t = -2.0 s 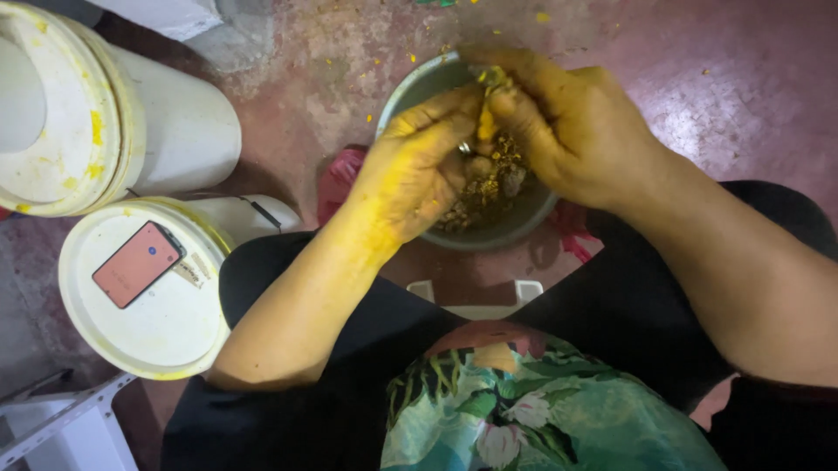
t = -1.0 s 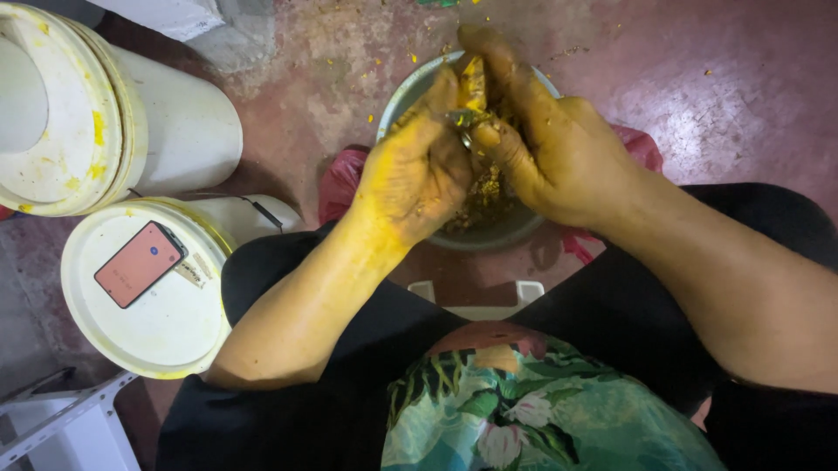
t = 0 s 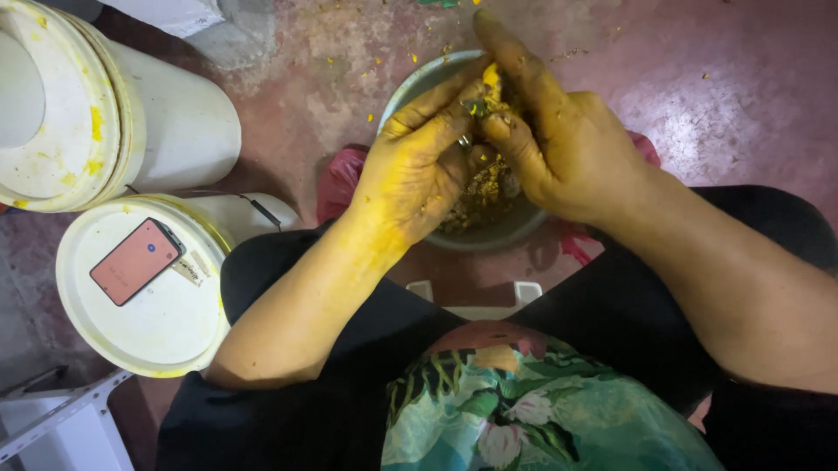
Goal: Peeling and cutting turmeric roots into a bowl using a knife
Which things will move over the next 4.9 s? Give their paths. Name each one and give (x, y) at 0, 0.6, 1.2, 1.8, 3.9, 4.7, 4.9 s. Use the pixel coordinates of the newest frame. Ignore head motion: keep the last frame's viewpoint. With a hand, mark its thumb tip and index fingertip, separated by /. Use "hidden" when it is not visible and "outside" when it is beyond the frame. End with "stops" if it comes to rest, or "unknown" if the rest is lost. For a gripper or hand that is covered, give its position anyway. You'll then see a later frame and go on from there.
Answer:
small steel knife: (479, 107) (497, 95) hidden hidden (544, 51) hidden hidden
small peeled turmeric piece: (491, 86) (503, 89) (506, 117) (474, 320) hidden hidden hidden
left hand: (471, 107)/(481, 64) (480, 117)/(489, 80) (499, 124)/(515, 98) (469, 335)/(509, 326) (516, 157)/(501, 160) (468, 208)/(454, 136) (486, 220)/(483, 178)
right hand: (493, 120)/(494, 26) (504, 113)/(495, 31) (523, 66)/(470, 73) (504, 192)/(516, 192) (496, 141)/(488, 126) (630, 111)/(638, 122) unknown

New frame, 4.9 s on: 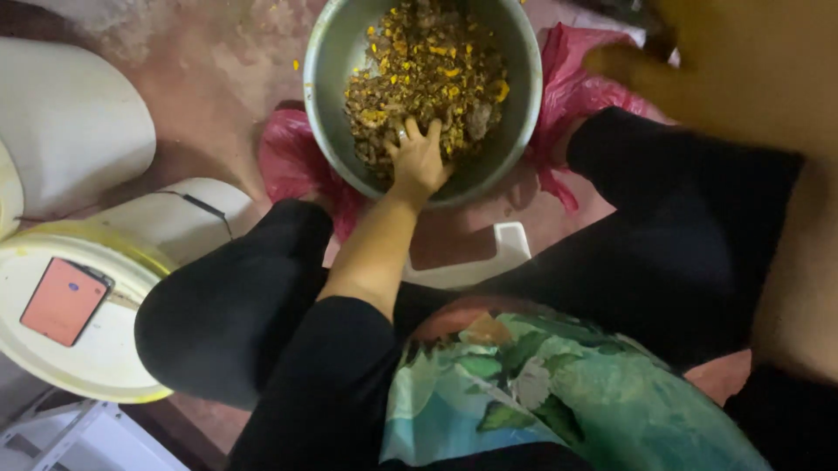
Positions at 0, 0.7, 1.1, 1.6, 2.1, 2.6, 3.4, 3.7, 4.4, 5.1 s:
small steel knife: hidden (576, 27) (549, 39) (545, 40) (533, 38) (527, 49) outside (406, 68) (404, 90) (404, 56)
knobby turmeric root: hidden hidden hidden hidden hidden hidden (437, 8) (424, 113) (414, 116) (423, 90)
left hand: (448, 167)/(437, 118) (426, 69)/(395, 30) (414, 138)/(363, 96) (426, 146)/(375, 95) (426, 113)/(420, 116) (374, 82)/(357, 66) (424, 18)/outside (412, 111)/(426, 94) (402, 115)/(426, 57) (402, 102)/(421, 43)

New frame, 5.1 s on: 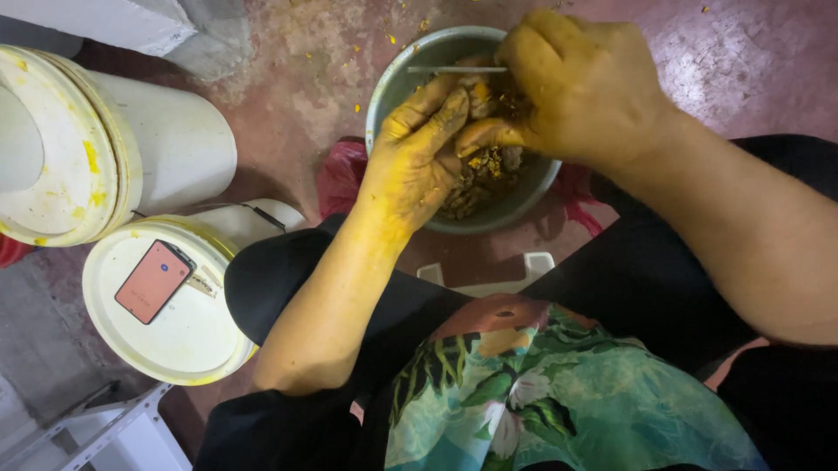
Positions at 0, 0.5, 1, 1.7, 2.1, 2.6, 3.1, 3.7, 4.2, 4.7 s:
small steel knife: (465, 69) (464, 98) (457, 90) (451, 93) (456, 103) (458, 105) (460, 108) (465, 113) (463, 101) (469, 96)
knobby turmeric root: (477, 94) (472, 93) (465, 86) (470, 88) (474, 89) (444, 66) (469, 85) (474, 89) (476, 94) (465, 100)
left hand: (461, 100)/(477, 63) (456, 101)/(465, 54) (456, 97)/(466, 58) (454, 98)/(463, 60) (460, 100)/(462, 64) (439, 85)/(424, 33) (461, 118)/(438, 90) (462, 129)/(439, 100) (463, 136)/(432, 116) (457, 135)/(432, 104)
right hand: (464, 143)/(518, 68) (463, 147)/(507, 85) (478, 117)/(515, 82) (465, 124)/(501, 78) (484, 119)/(512, 94) (516, 72)/(500, 24) (483, 136)/(482, 45) (492, 139)/(483, 45) (484, 132)/(464, 72) (496, 133)/(464, 49)

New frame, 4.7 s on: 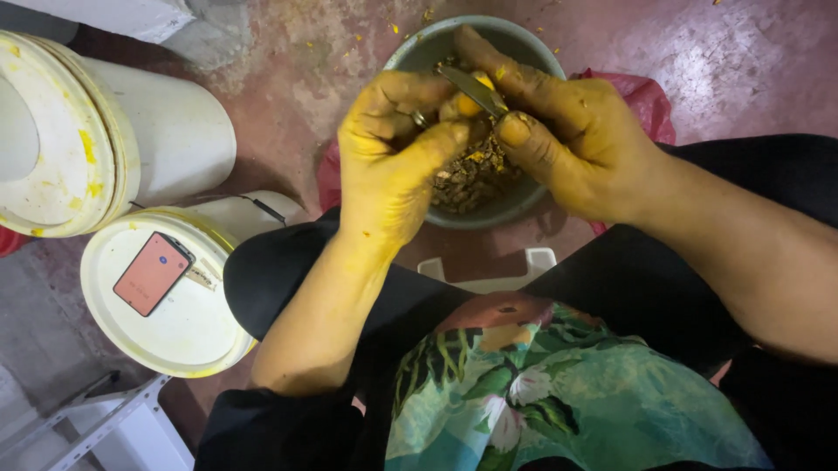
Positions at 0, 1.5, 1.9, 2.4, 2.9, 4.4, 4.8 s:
small steel knife: (477, 92) (453, 121) (450, 125) (449, 130) (445, 118) (441, 68) (472, 56)
knobby turmeric root: (471, 96) (481, 101) (465, 94) (461, 87) (458, 86) (452, 84) (459, 73)
left hand: (463, 131)/(438, 99) (458, 113)/(459, 64) (446, 102)/(446, 60) (437, 85)/(440, 54) (441, 89)/(440, 62) (443, 82)/(458, 60) (440, 75)/(451, 35)
right hand: (504, 130)/(471, 42) (496, 144)/(472, 79) (485, 148)/(476, 38) (481, 153)/(488, 31) (472, 140)/(468, 36) (469, 98)/(451, 32) (491, 80)/(479, 26)

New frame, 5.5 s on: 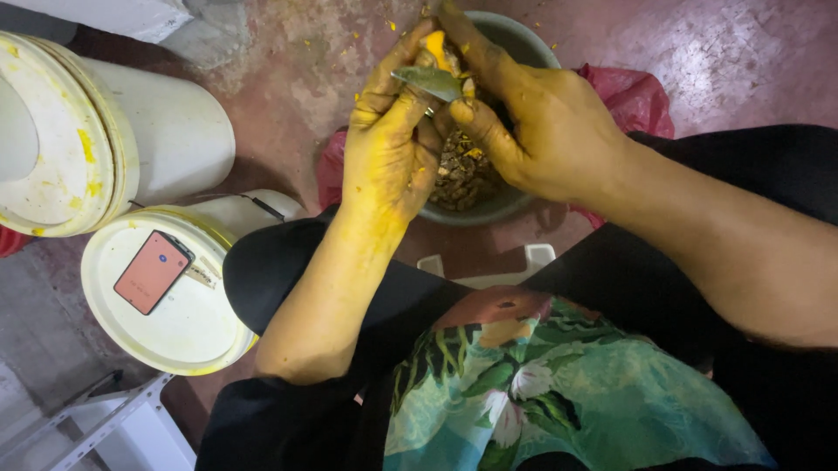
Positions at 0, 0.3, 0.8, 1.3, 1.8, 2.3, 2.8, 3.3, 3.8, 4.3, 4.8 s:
small steel knife: (433, 84) (443, 46) (434, 46) (444, 85) (431, 54) (460, 65) (436, 104) (427, 60) (430, 82) stops
knobby turmeric root: (439, 55) (452, 74) (445, 72) (447, 60) (444, 66) (437, 54) (433, 62) (425, 45) (427, 52) (429, 58) (430, 59)
left hand: (438, 80)/(425, 28) (448, 79)/(448, 45) (433, 73)/(434, 42) (433, 81)/(434, 35) (431, 76)/(429, 43) (424, 71)/(426, 20) (410, 62)/(419, 26) (426, 68)/(412, 24) (414, 63)/(416, 22) (411, 63)/(419, 20) (415, 66)/(416, 39)
right hand: (459, 108)/(453, 9) (462, 76)/(464, 25) (464, 76)/(448, 17) (475, 105)/(449, 17) (465, 84)/(449, 19) (484, 87)/(476, 11) (468, 124)/(451, 29) (454, 91)/(437, 16) (461, 106)/(448, 14) (455, 106)/(434, 29) (458, 98)/(428, 23)

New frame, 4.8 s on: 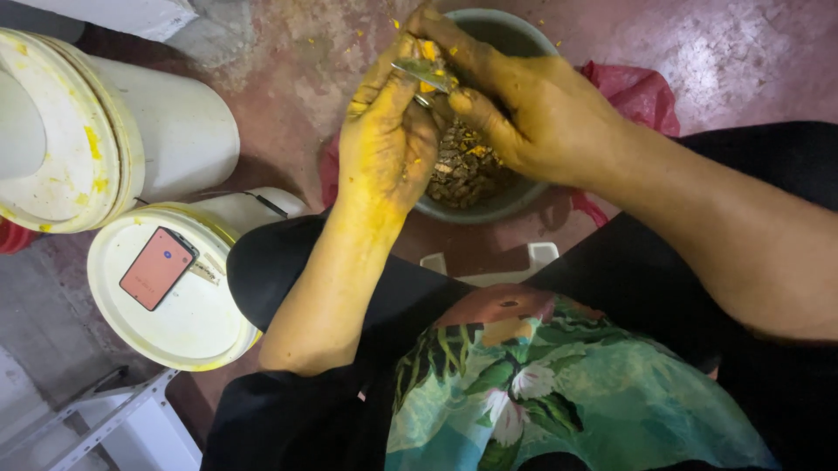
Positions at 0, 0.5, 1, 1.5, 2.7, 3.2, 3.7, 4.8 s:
small steel knife: (427, 75) (453, 55) (436, 69) (425, 97) (447, 48) (430, 91) (428, 92) (429, 49)
knobby turmeric root: (428, 56) (428, 60) (430, 77) (425, 63) (423, 56) (431, 56) (430, 58) (438, 78)
left hand: (412, 63)/(414, 36) (417, 58)/(421, 21) (415, 70)/(420, 47) (405, 65)/(411, 35) (407, 51)/(425, 17) (413, 62)/(428, 30) (416, 61)/(426, 25) (425, 73)/(429, 56)
right hand: (455, 95)/(424, 20) (481, 78)/(470, 19) (461, 107)/(440, 29) (462, 122)/(442, 33) (482, 82)/(455, 34) (461, 113)/(442, 18) (464, 113)/(448, 12) (463, 89)/(437, 27)

